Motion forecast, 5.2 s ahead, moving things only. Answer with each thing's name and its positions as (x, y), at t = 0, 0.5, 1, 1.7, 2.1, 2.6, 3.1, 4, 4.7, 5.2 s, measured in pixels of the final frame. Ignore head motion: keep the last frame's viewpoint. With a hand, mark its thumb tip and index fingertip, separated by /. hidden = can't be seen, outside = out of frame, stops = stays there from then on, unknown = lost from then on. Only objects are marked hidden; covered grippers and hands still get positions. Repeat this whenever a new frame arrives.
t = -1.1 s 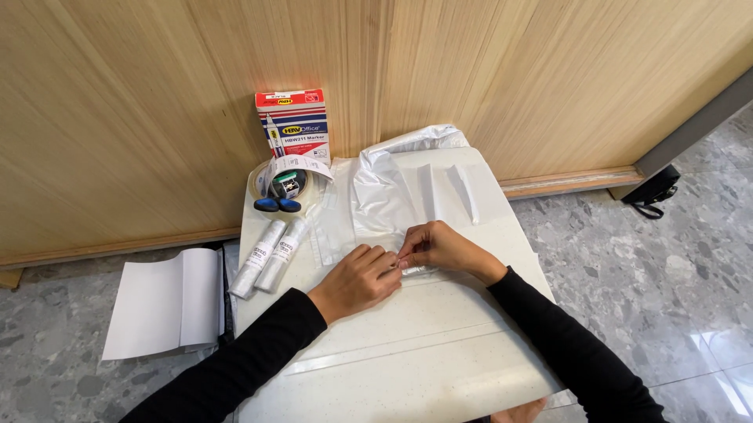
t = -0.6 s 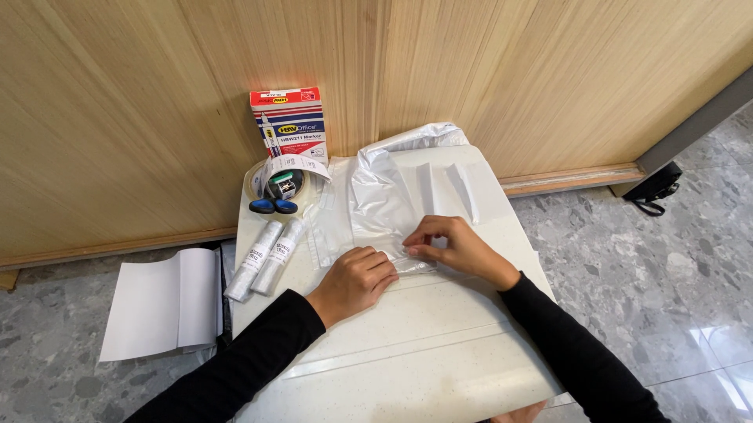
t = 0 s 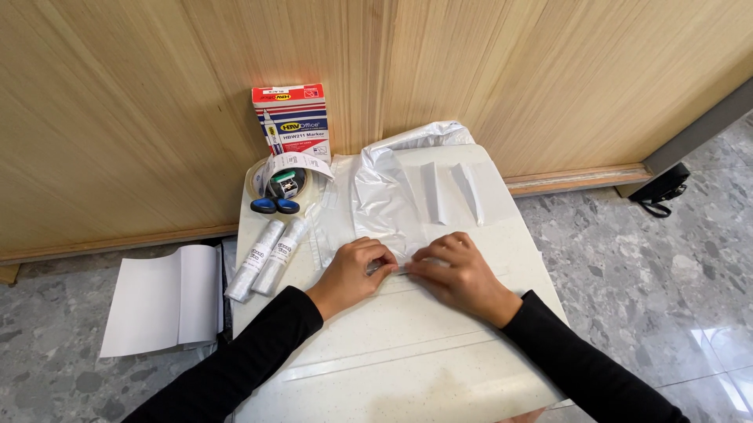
white translucent plastic bag: (384, 197) (387, 201) (374, 206) (369, 210) (370, 213) stops
left hand: (393, 268)/(392, 267) (383, 268)/(398, 266) (373, 288)/(373, 280) (367, 286)/(366, 282) (357, 287)/(361, 286) (352, 288)/(354, 284) (348, 290)/(362, 283) (358, 297)/(358, 292) (347, 295)/(372, 290) (367, 300)/(369, 288)
right hand: (412, 273)/(409, 270) (412, 270)/(408, 267) (392, 283)/(389, 276) (390, 283)/(394, 278) (393, 286)/(398, 284) (395, 279)/(400, 285) (395, 281)/(406, 283) (387, 294)/(389, 287) (390, 285)/(399, 287) (390, 298)/(388, 291)

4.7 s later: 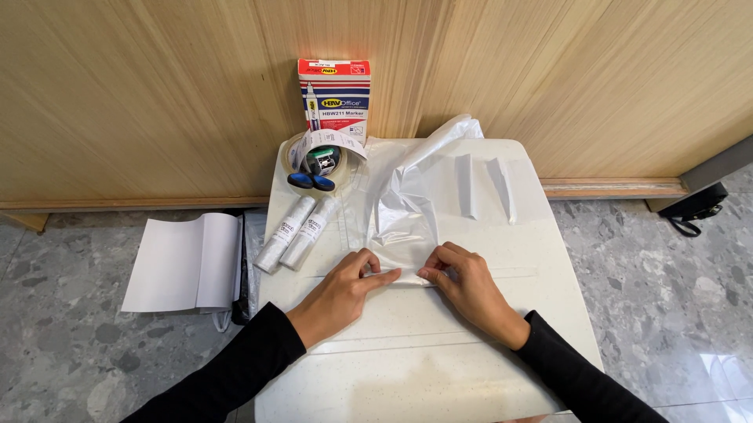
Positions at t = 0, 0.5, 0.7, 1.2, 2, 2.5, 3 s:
left hand: (374, 279)/(399, 276) (392, 285)/(395, 274) (388, 278)/(394, 272) (373, 275)/(396, 265) (385, 293)/(396, 277) (390, 282)/(389, 277) (365, 281)/(404, 273)

